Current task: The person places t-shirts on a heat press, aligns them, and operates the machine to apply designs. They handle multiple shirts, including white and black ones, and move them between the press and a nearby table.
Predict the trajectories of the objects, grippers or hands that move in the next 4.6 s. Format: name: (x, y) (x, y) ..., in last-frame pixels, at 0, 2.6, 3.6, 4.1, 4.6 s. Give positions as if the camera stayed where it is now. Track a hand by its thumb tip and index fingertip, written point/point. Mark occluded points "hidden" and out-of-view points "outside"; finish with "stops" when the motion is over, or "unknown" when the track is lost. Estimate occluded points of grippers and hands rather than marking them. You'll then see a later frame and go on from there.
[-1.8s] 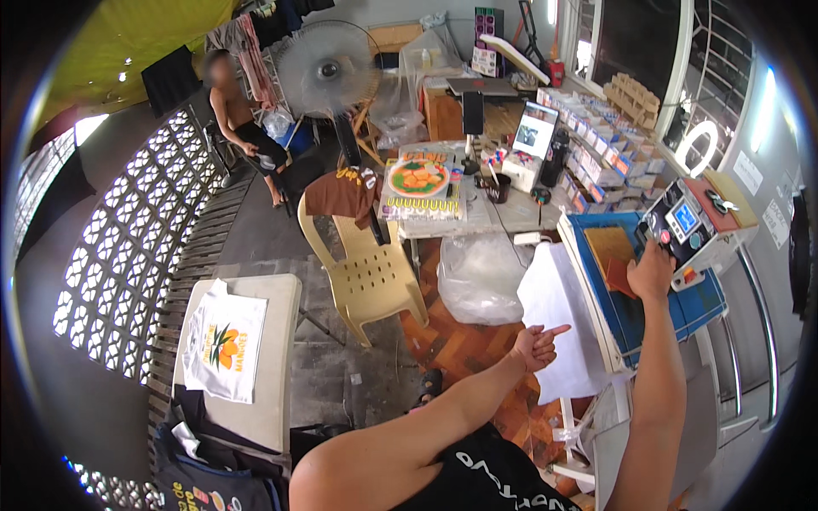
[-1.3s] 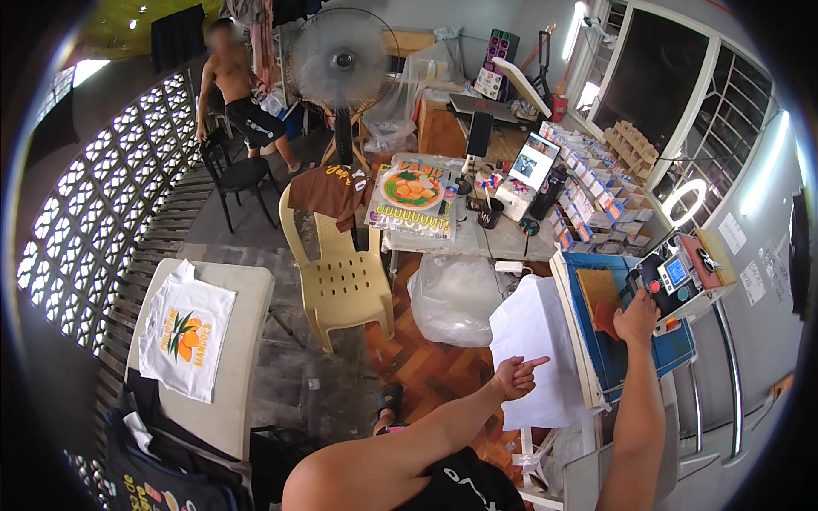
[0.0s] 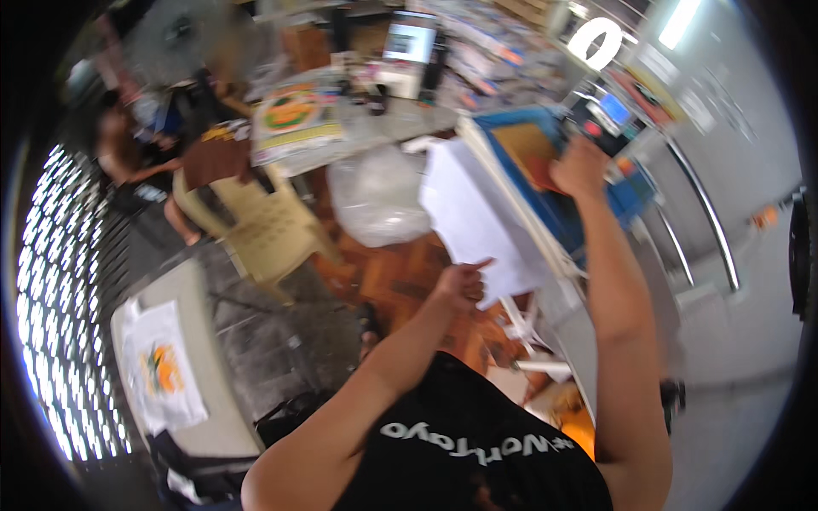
white t-shirt: (476, 224) (476, 224) (476, 224) (476, 224) (520, 217)
blue and white heat press head: (575, 160) (656, 343) (672, 315) (669, 320) (684, 312)
small red silicone pad: (541, 175) hidden hidden (644, 326) (643, 359)
left hand: (478, 267)/(494, 260) (375, 197)/(379, 198) (551, 158)/(553, 157) (639, 239)/(640, 249) (516, 145)/(524, 137)
right hand: (568, 163)/(577, 152) (682, 373)/(689, 385) (687, 355)/(677, 360) (685, 356)/(677, 360) (664, 322)/(668, 325)

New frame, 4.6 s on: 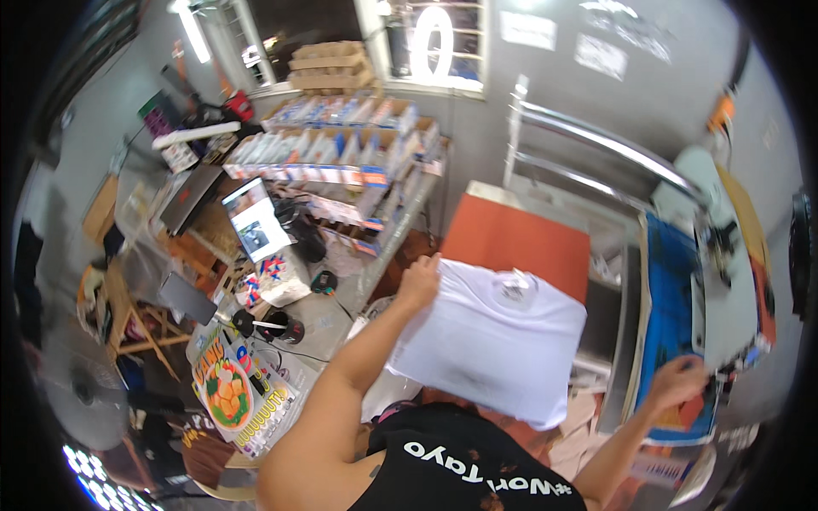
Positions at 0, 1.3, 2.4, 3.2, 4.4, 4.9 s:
white t-shirt: (492, 339) (467, 362) (504, 300) (507, 306) (497, 306) (497, 308)
left hand: (436, 273)/(436, 255) (357, 276)/(355, 268) (435, 283)/(433, 261) (423, 313)/(413, 317) (375, 335)/(382, 336) (374, 330)/(379, 334)
right hand: (686, 357)/(691, 354) (632, 387)/(633, 380) (578, 325)/(589, 309) (576, 372)/(572, 379) (575, 391)/(565, 390) (579, 395)/(572, 390)

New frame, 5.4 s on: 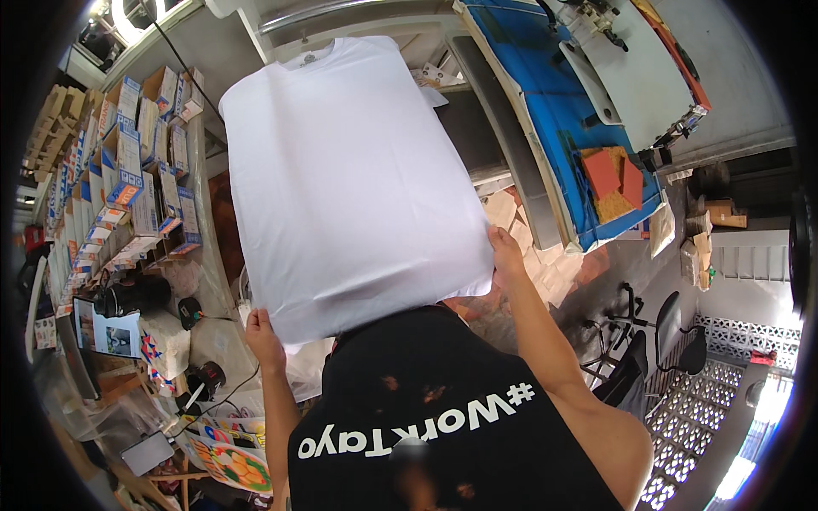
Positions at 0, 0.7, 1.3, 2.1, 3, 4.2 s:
white t-shirt: (351, 192) (351, 189) (345, 194) (341, 176) (347, 178) (336, 195)
left hand: (261, 310)/(269, 309) (257, 306)/(262, 303) (261, 316)/(262, 324) (218, 204)/(227, 200) (213, 131)/(219, 139) (277, 290)/(280, 290)
right hand: (491, 226)/(479, 229) (491, 203)/(492, 203) (493, 237)/(491, 236) (442, 104)/(439, 106) (434, 70)/(429, 76) (504, 190)/(503, 186)

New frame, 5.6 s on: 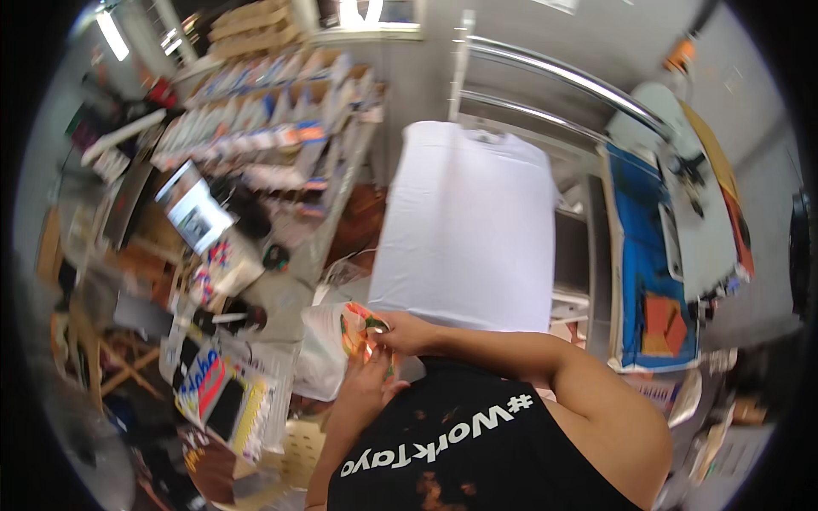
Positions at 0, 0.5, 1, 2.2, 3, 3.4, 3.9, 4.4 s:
Sinigang Gang transfer sheet: (348, 342) (490, 235) (508, 243) (487, 234) stops
left hand: (402, 371)/(393, 341) outside (519, 377)/(545, 346) (430, 276)/(436, 264) (422, 283)/(426, 271) stops
right hand: (371, 334)/(366, 327) (517, 257)/(509, 252) (531, 297)/(553, 277) (515, 304)/(528, 285) stops

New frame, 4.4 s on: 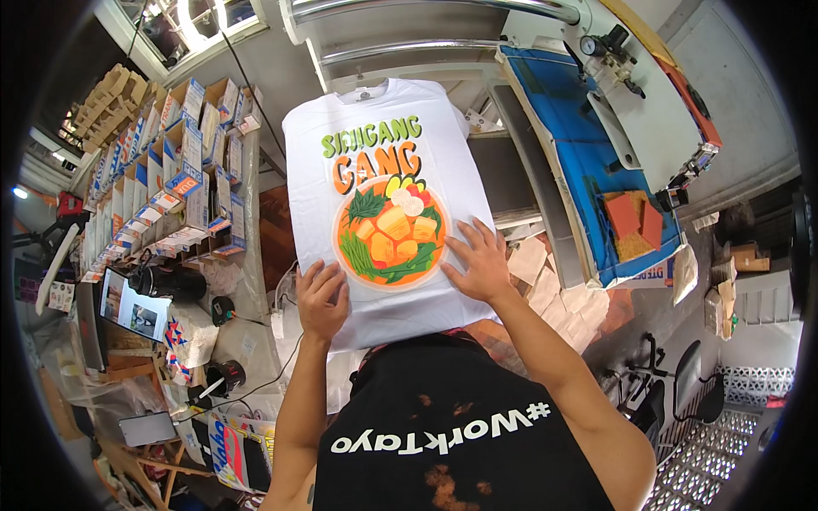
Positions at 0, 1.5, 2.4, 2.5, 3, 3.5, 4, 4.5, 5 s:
left hand: (343, 288)/(342, 276) (342, 286)/(342, 274) (344, 283)/(344, 272) (337, 276)/(336, 264) (283, 248)/(283, 242) (280, 263)/(276, 241) (276, 265)/(274, 243) (350, 286)/(348, 269) (352, 288)/(349, 269)
right hand: (446, 266)/(449, 239) (449, 263)/(449, 239) (451, 260)/(451, 239) (456, 244)/(457, 224) (499, 201)/(497, 200) (512, 206)/(516, 197) (510, 206)/(514, 199) (451, 264)/(451, 244) (452, 263)/(452, 244)

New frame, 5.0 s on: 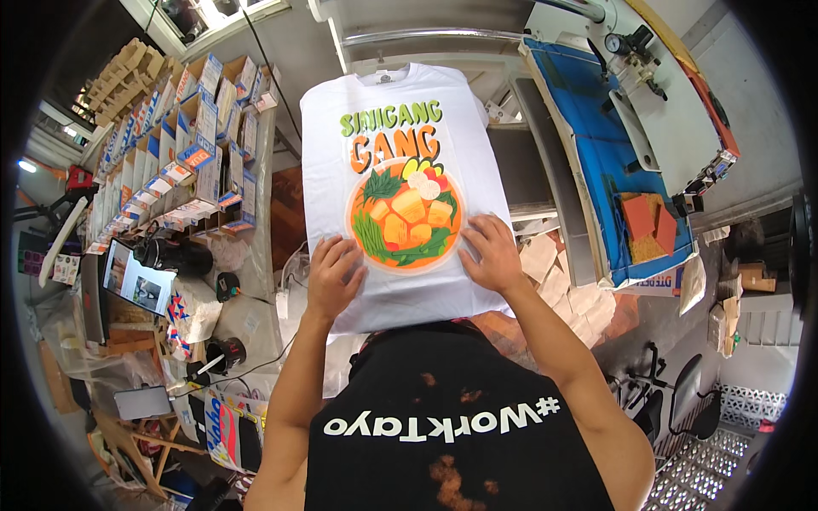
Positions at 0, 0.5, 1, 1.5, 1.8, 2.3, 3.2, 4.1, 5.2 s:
blue and white heat press head: (629, 135) (629, 135) (629, 135) (629, 135) (629, 135) (629, 135) (629, 135) (629, 135) (529, 140)
left hand: (362, 270)/(360, 251) (360, 265)/(362, 246) (299, 181)/(311, 182) (277, 148)/(291, 142) (266, 152)/(277, 146) (261, 154)/(273, 145) (358, 248)/(357, 239) (362, 249)/(358, 242) (302, 241)/(300, 235)
right hand: (464, 251)/(466, 231) (464, 250)/(466, 231) (499, 166)/(497, 173) (510, 114)/(505, 113) (513, 113)/(515, 109) (515, 110)/(513, 105) (457, 235)/(462, 217) (548, 195)/(558, 182) (569, 216)/(615, 192)

